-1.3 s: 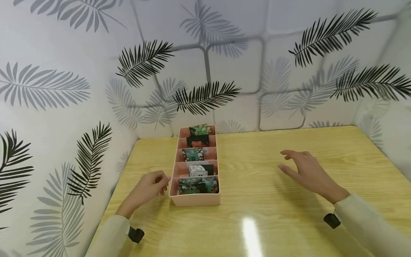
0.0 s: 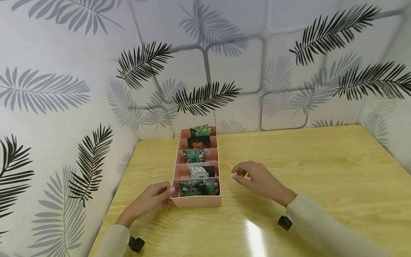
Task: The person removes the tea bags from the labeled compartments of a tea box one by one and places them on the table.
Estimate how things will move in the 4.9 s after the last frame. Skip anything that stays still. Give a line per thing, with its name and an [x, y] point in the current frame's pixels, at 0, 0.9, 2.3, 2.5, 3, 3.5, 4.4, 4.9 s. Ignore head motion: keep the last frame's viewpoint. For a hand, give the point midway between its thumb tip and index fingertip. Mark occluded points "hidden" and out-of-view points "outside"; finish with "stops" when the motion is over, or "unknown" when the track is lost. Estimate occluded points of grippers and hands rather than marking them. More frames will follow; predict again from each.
dark tea bag with green label: [195, 188] [195, 188] [191, 189] [192, 187] [197, 182] [203, 178] [219, 167] [227, 160]
right hand: [231, 172] [205, 181] [202, 179] [203, 175] [208, 169] [215, 165] [228, 156] [236, 151]

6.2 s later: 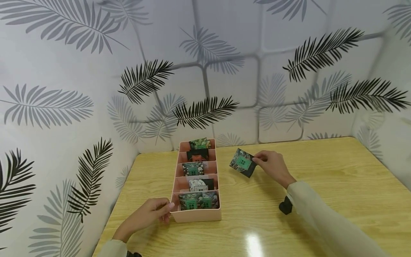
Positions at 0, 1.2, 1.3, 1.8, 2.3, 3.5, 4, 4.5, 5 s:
right hand: [251, 156] [250, 162] [250, 163] [249, 165] [250, 163] [227, 168] [218, 174] [209, 183] [204, 188]

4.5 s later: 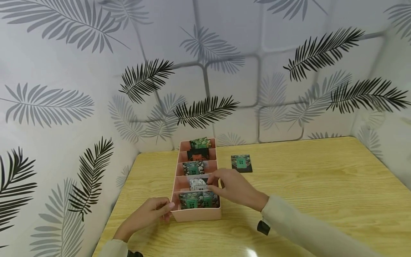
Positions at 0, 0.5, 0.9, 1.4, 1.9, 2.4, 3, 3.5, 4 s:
dark tea bag with green label: [208, 200] [208, 200] [208, 200] [208, 200] [207, 200] [206, 201] [204, 201] [203, 198] [204, 186]
right hand: [209, 182] [204, 188] [203, 189] [204, 191] [208, 191] [211, 193] [211, 194] [210, 185] [212, 173]

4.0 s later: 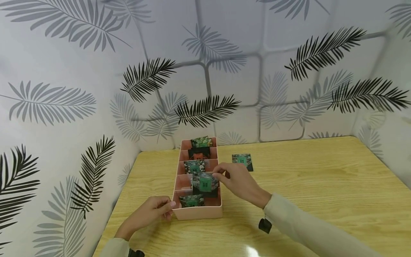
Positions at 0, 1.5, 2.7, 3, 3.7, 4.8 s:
dark tea bag with green label: [205, 185] [231, 170] [256, 164] [264, 165] [270, 162] [268, 160]
right hand: [213, 172] [237, 158] [261, 152] [267, 152] [272, 150] [268, 149]

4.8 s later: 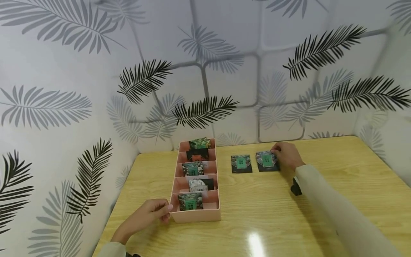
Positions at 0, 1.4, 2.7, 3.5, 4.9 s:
right hand: [267, 149] [264, 149] [233, 160] [216, 172] [201, 196]

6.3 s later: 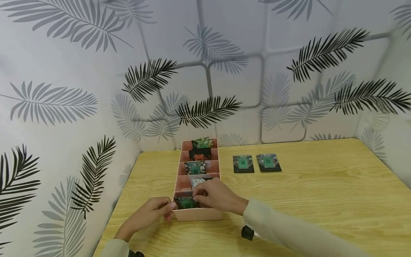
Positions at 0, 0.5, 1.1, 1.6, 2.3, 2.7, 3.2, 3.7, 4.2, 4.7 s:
dark tea bag with green label: [186, 203] [190, 199] [196, 189] [206, 185] [225, 175] [238, 174] [256, 172] [271, 168] [284, 165] [294, 163]
right hand: [196, 193] [196, 186] [203, 178] [212, 172] [231, 164] [244, 163] [261, 161] [275, 157] [285, 153] [295, 151]

